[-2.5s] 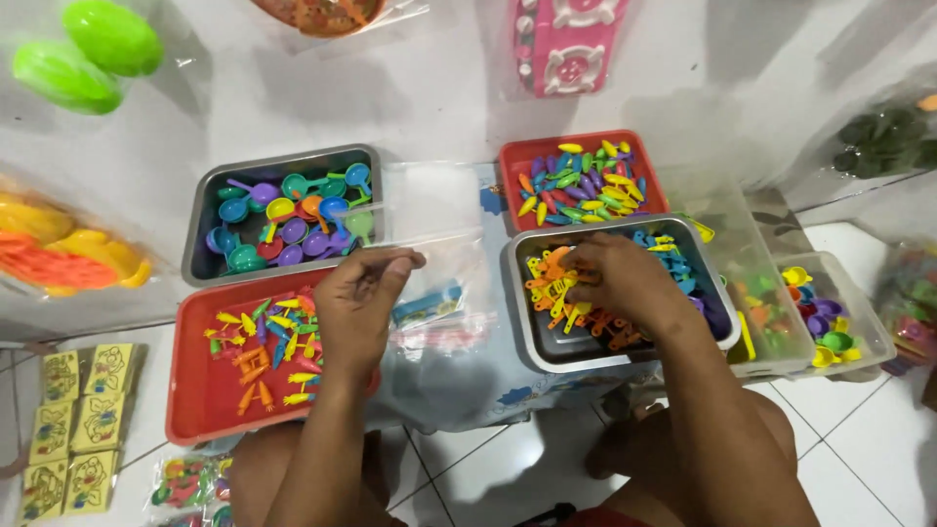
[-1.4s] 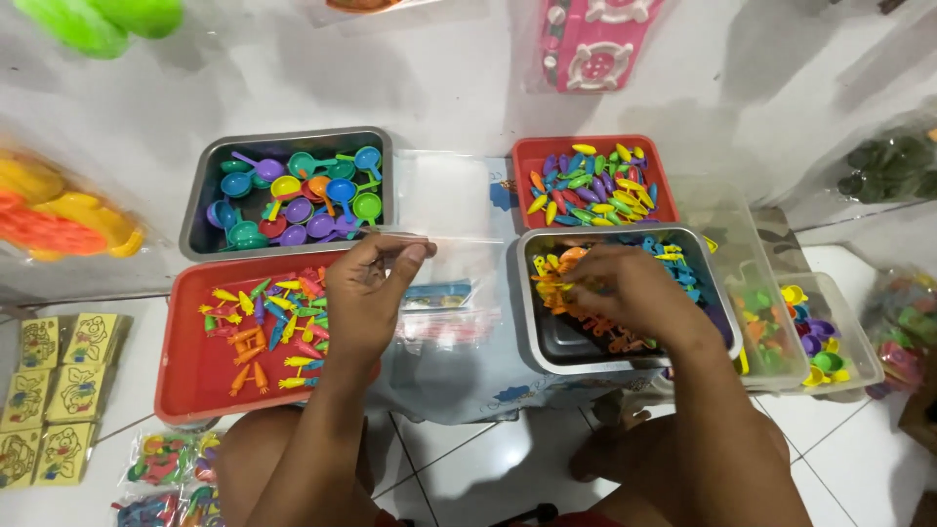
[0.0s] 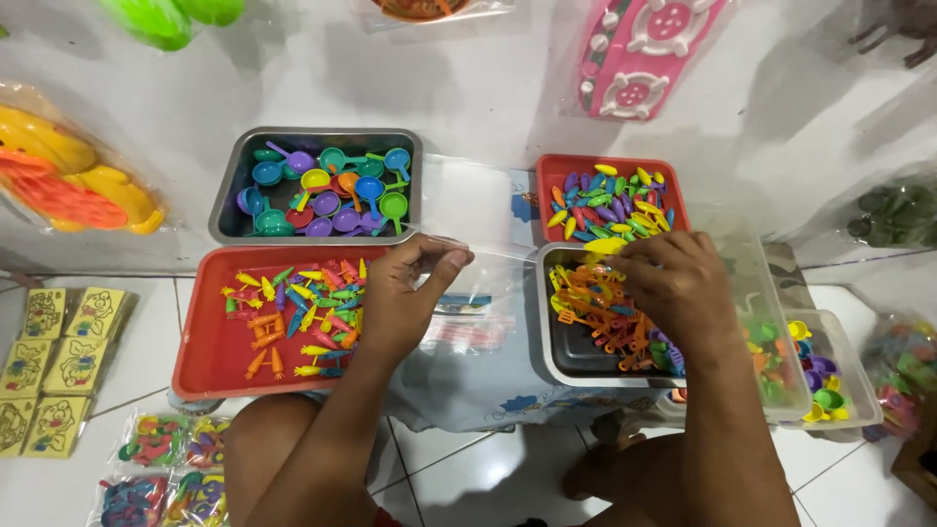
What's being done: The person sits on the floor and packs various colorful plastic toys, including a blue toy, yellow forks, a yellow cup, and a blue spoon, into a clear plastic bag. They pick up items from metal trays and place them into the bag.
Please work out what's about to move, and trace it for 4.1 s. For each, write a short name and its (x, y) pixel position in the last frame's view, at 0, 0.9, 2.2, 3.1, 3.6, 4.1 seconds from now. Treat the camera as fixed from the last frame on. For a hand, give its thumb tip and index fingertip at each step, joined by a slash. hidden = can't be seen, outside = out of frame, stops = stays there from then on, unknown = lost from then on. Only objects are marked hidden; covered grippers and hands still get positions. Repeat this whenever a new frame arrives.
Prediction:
clear plastic bag: (471, 281) (475, 277) (497, 295) (529, 322) (535, 319) (544, 318)
yellow toy cutlery set: (608, 249) (605, 256) (577, 295) (590, 301) (591, 295) (551, 310)
blue toy stove: (463, 303) (462, 303) (476, 361) hidden hidden hidden
left hand: (461, 258)/(465, 252) (465, 259)/(470, 252) (486, 283)/(497, 272) (530, 337)/(534, 317) (535, 343)/(536, 322) (537, 341)/(535, 318)
right hand: (626, 255)/(617, 263) (621, 269)/(628, 248) (598, 296)/(595, 288) (644, 282)/(632, 274) (641, 273)/(628, 267) (589, 296)/(576, 286)

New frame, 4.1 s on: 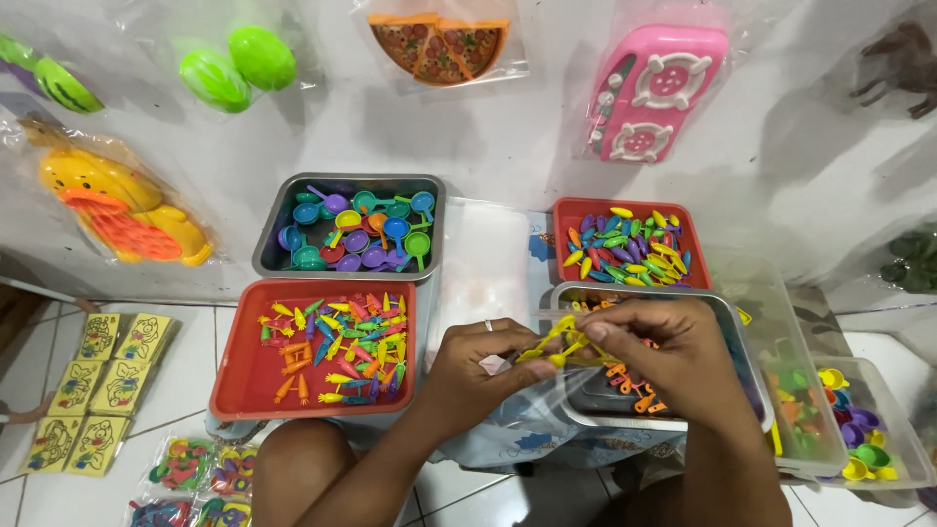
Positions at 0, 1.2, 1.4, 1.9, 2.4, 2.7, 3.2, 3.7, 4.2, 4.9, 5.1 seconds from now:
clear plastic bag: (556, 351) (549, 339) (551, 339) (532, 338) (535, 342) (529, 336) (543, 288) (549, 294) (548, 293) (556, 274) (551, 277)
yellow toy cutlery set: (564, 344) (545, 333) (543, 333) (531, 324) (533, 330) (529, 330) (562, 271) (556, 276) (547, 286) stops
left hand: (548, 373)/(548, 351) (528, 339)/(537, 338) (524, 336)/(533, 339) (514, 321)/(525, 314) (511, 322)/(522, 311) (517, 325)/(523, 306) (526, 285)/(538, 276) (523, 298)/(533, 285) (523, 296)/(533, 292) (515, 290)/(521, 280) (517, 293)/(519, 279)
right hand: (600, 333)/(588, 322) (578, 329)/(573, 322) (585, 323)/(586, 294) (556, 328)/(555, 312) (551, 332)/(560, 322) (532, 334)/(538, 298) (620, 291)/(581, 228) (562, 280)/(572, 248) (565, 273)/(566, 254) (581, 274)/(583, 222) (562, 287)/(565, 252)

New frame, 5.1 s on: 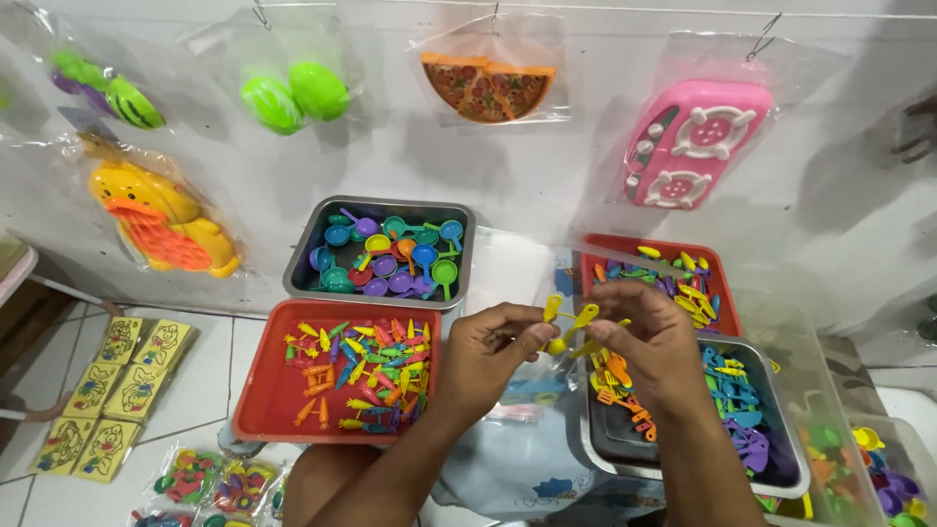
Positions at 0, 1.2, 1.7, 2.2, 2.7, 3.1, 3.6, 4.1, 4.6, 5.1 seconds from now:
clear plastic bag: (583, 315) (583, 302) (585, 292) (584, 295) (587, 297) (593, 308) (589, 304) (583, 306) (593, 301) (593, 308)
blue toy stove: (533, 389) (542, 378) (539, 374) (541, 383) (538, 373) (543, 388) (540, 378) (535, 369) (538, 377) (538, 386)
right hand: (593, 325)/(597, 291) (594, 314)/(593, 299) (577, 322)/(583, 308) (605, 311)/(597, 280) (586, 321)/(592, 299) (588, 322)/(590, 306) (580, 324)/(584, 316) (595, 321)/(591, 302) (578, 324)/(584, 306) (586, 321)/(582, 312)

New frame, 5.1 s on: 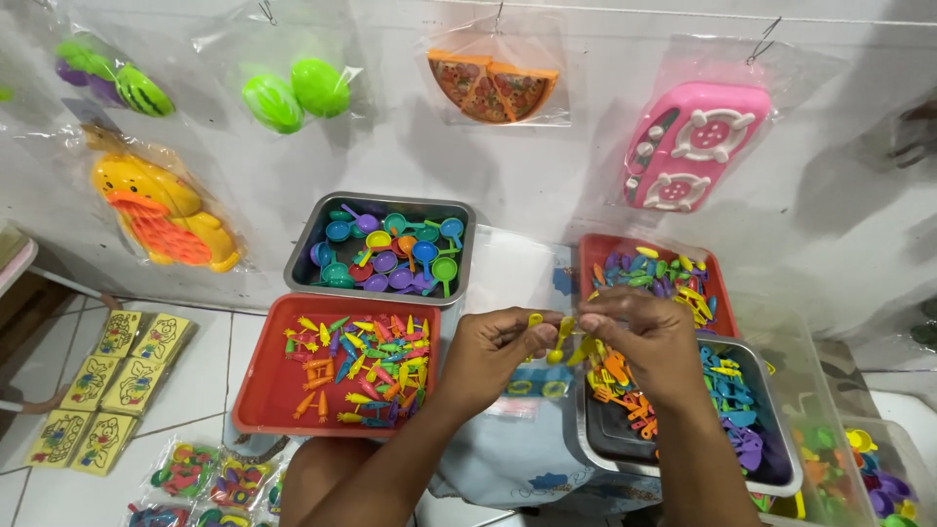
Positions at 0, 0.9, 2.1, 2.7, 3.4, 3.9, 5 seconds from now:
clear plastic bag: (593, 307) (604, 293) (603, 277) (607, 278) (604, 288) (612, 292) (612, 278)
yellow toy cutlery set: (564, 337) (577, 326) (574, 322) (576, 328) (579, 338) (584, 341) (581, 333)
blue toy stove: (537, 384) (551, 387) (561, 372) (565, 371) (569, 375) (572, 373) (561, 369)
left hand: (546, 328)/(556, 319) (558, 352)/(566, 341) (560, 352)/(563, 325) (562, 363)/(564, 328) (559, 369)/(562, 333) (565, 372)/(569, 330) (552, 351)/(556, 331)
right hand: (586, 320)/(582, 311) (595, 316)/(598, 308) (599, 318)/(600, 299) (586, 314)/(589, 300) (587, 334)/(589, 316) (589, 306)/(588, 301) (608, 311)/(603, 292)

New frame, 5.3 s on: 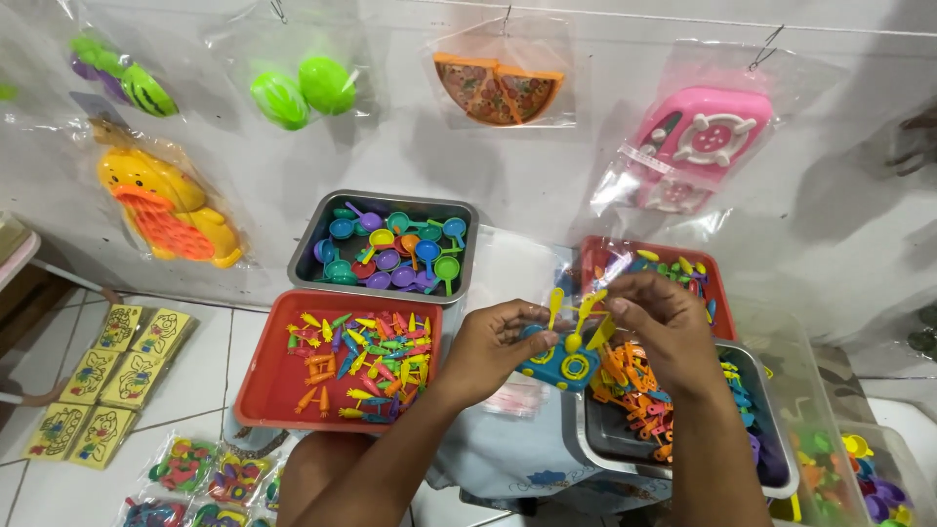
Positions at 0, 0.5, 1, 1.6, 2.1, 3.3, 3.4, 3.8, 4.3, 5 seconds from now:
clear plastic bag: (608, 278) (599, 291) (584, 301) (583, 317) (575, 309) (583, 304) (580, 306) (573, 306) (594, 305) (628, 301)
yellow toy cutlery set: (580, 322) (576, 329) (567, 326) (568, 339) (560, 328) (557, 333) (555, 332) (560, 343) (557, 357) (595, 342)
blue toy stove: (559, 362) (558, 361) (558, 354) (562, 358) (556, 347) (560, 348) (559, 346) (555, 349) (554, 357) (595, 336)
left hand: (550, 339)/(552, 320) (553, 337)/(556, 318) (549, 334)/(552, 318) (553, 337)/(556, 317) (544, 321)/(546, 304) (549, 320)/(550, 304) (547, 319)/(547, 302) (542, 313)/(554, 308) (549, 332)/(551, 311) (500, 434)/(481, 429)
right hand: (616, 306)/(612, 290) (634, 290)/(627, 284) (605, 310)/(603, 290) (581, 321)/(586, 318) (590, 316)/(592, 301) (605, 304)/(600, 297) (597, 312)/(594, 301) (588, 317)/(583, 294) (622, 289)/(611, 266) (640, 294)/(632, 267)

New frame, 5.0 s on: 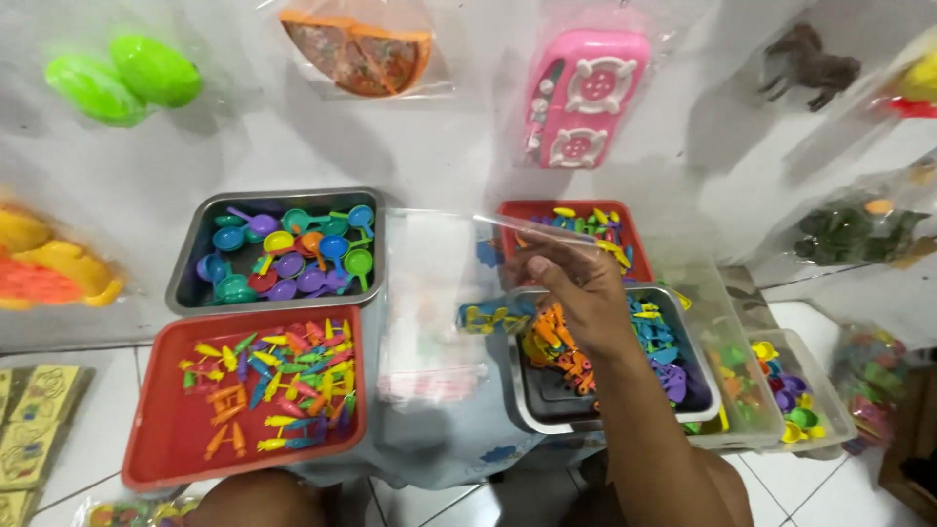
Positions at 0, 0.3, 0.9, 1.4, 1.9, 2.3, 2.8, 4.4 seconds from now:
clear plastic bag: (520, 271) (510, 272) (454, 296) (448, 303) (446, 297) (449, 297) (438, 296) (462, 344)
yellow toy cutlery set: (496, 319) (487, 315) (450, 336) (446, 343) (446, 340) (445, 347) (439, 336) (461, 379)
blue toy stove: (495, 313) (487, 311) (447, 341) (451, 356) (450, 345) (442, 350) (433, 339) (462, 370)
left hand: (428, 433)/(408, 434) (401, 458)/(382, 455) (453, 351)/(451, 316) (446, 348)/(448, 319) (446, 348)/(449, 317) (446, 357)/(448, 324) (440, 350)/(436, 310) (432, 304)/(438, 302)
right hand: (529, 262)/(518, 235) (527, 266)/(514, 234) (488, 330)/(479, 299) (482, 316)/(488, 309) (492, 298)/(491, 296) (475, 321)/(472, 297) (461, 342)/(453, 281) (570, 267)/(534, 227)

